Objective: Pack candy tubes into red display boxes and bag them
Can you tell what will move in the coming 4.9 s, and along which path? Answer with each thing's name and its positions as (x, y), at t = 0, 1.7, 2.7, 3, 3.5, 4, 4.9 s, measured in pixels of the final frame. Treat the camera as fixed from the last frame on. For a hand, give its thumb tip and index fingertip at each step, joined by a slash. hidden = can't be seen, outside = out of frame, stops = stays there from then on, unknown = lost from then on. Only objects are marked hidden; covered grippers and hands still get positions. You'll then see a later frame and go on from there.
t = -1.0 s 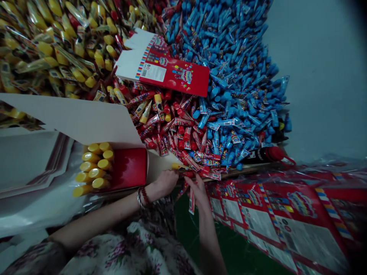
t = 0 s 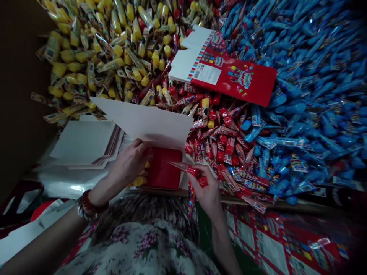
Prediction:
bunch of red candy tubes: (193, 176) (188, 172) (185, 164) (184, 167) (177, 164) (167, 158) (171, 160)
left hand: (151, 152)/(152, 151) (153, 150)/(155, 151) (147, 164)/(158, 161) (146, 165)/(157, 162) (150, 164)/(158, 167) (150, 165)/(159, 166) (157, 158)/(167, 148)
right hand: (190, 174)/(190, 169) (169, 152)/(161, 154) (164, 149)/(161, 149) (165, 149)/(159, 149) (174, 163)/(167, 159) (169, 163)/(162, 164) (169, 163)/(168, 157)

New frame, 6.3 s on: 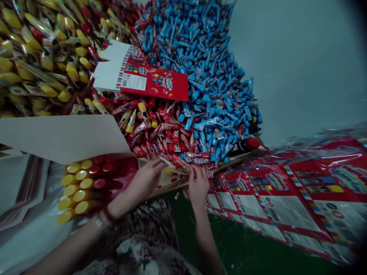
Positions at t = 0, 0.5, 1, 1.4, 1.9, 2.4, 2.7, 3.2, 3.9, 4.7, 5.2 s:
red candy tube: hidden hidden (174, 145) (176, 162) (178, 168) (170, 161) (171, 164) (112, 188) (94, 224) (97, 211) (100, 208)
bunch of red candy tubes: (198, 164) (206, 168) (199, 163) (196, 163) (202, 167) (189, 167) (209, 158) (204, 160) (133, 182) (123, 178) (124, 179)
left hand: (159, 168)/(167, 166) (168, 163)/(173, 158) (182, 159)/(175, 152) (174, 168)/(176, 159) (169, 168)/(173, 164) (169, 163)/(174, 158) (169, 166)/(175, 162) (127, 181)/(127, 177) (86, 221)/(102, 205) (86, 211)/(98, 201) (89, 210)/(100, 205)
right hand: (193, 169)/(189, 167) (208, 171)/(215, 171) (196, 178)/(196, 164) (193, 173)/(192, 156) (201, 163)/(200, 168) (184, 166)/(189, 165) (205, 155)/(210, 151) (203, 154)/(207, 152) (134, 184)/(133, 180) (122, 176)/(126, 168) unknown

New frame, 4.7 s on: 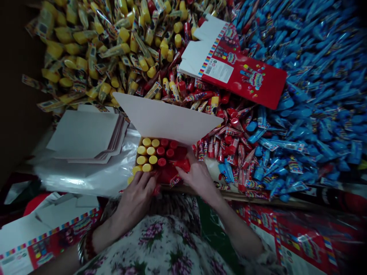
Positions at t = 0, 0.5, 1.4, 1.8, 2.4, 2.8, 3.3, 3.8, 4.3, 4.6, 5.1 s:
red candy tube: (156, 189) (156, 186) (155, 183) (155, 188) (139, 185) (123, 182) (145, 179) hidden hidden hidden (153, 186)
bunch of red candy tubes: (180, 169) (181, 171) (182, 175) (176, 175) (172, 171) (174, 173) (170, 178) (171, 172) (185, 177) (185, 180) (180, 184)
left hand: (149, 185)/(157, 180) (150, 183)/(156, 183) (149, 181)/(155, 182) (150, 184)/(156, 185) (157, 174)/(163, 174) (147, 180)/(136, 177) (149, 187)/(147, 175) (145, 186)/(155, 177) (151, 192)/(155, 183) (151, 189)/(154, 178) (155, 187)/(153, 183)

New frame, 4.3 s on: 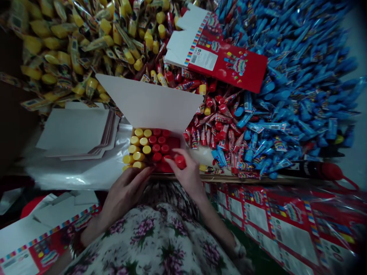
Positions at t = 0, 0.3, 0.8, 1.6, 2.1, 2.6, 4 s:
red candy tube: hidden hidden (150, 175) (148, 168) (145, 168) stops
bunch of red candy tubes: (178, 161) (179, 164) (175, 168) (159, 164) (157, 159) stops
left hand: (148, 178)/(151, 169) (147, 175)/(149, 166) (151, 175)/(149, 172) (141, 168)/(145, 152) (138, 157)/(132, 136) (146, 158)/(148, 139) (240, 133)/(238, 131)
right hand: (170, 160)/(172, 152) (187, 157)/(185, 154) (185, 171)/(184, 165) (162, 174)/(156, 171) (174, 154)/(175, 139) (157, 153)/(163, 135) (253, 156)/(256, 154)

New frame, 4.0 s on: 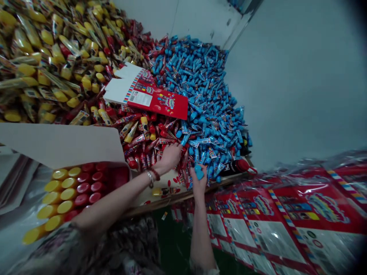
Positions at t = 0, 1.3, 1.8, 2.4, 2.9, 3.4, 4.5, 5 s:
blue candy tube: (184, 141) hidden (179, 153) (185, 152) hidden hidden (103, 171) hidden
bunch of blue candy tubes: (198, 171) (200, 155) (192, 163) (198, 152) (191, 150) hidden (150, 170) (130, 172)
right hand: (192, 169)/(196, 166) (195, 157)/(194, 158) (185, 163)/(186, 167) (190, 151)/(192, 149) (185, 152)/(186, 148) unknown

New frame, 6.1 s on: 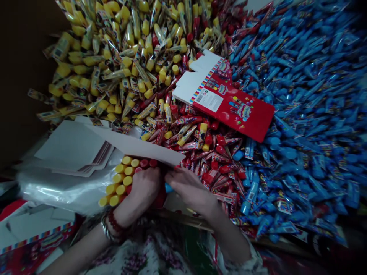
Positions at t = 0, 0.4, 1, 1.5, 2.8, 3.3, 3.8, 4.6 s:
bunch of blue candy tubes: (169, 186) (168, 174) (197, 197) (173, 198) (166, 181) (187, 209) (183, 204) (162, 194)
left hand: (156, 174)/(157, 175) (148, 169)/(145, 173) (148, 189)/(157, 185) (149, 189)/(159, 184) (151, 183)/(154, 185) (152, 186)/(152, 189) unknown
right hand: (175, 185)/(166, 182) (174, 176)/(168, 176) (188, 187)/(191, 184) (177, 201)/(172, 188) (170, 185)/(164, 178) (182, 197)/(184, 190) (186, 207)/(187, 198) (158, 196)/(159, 190)

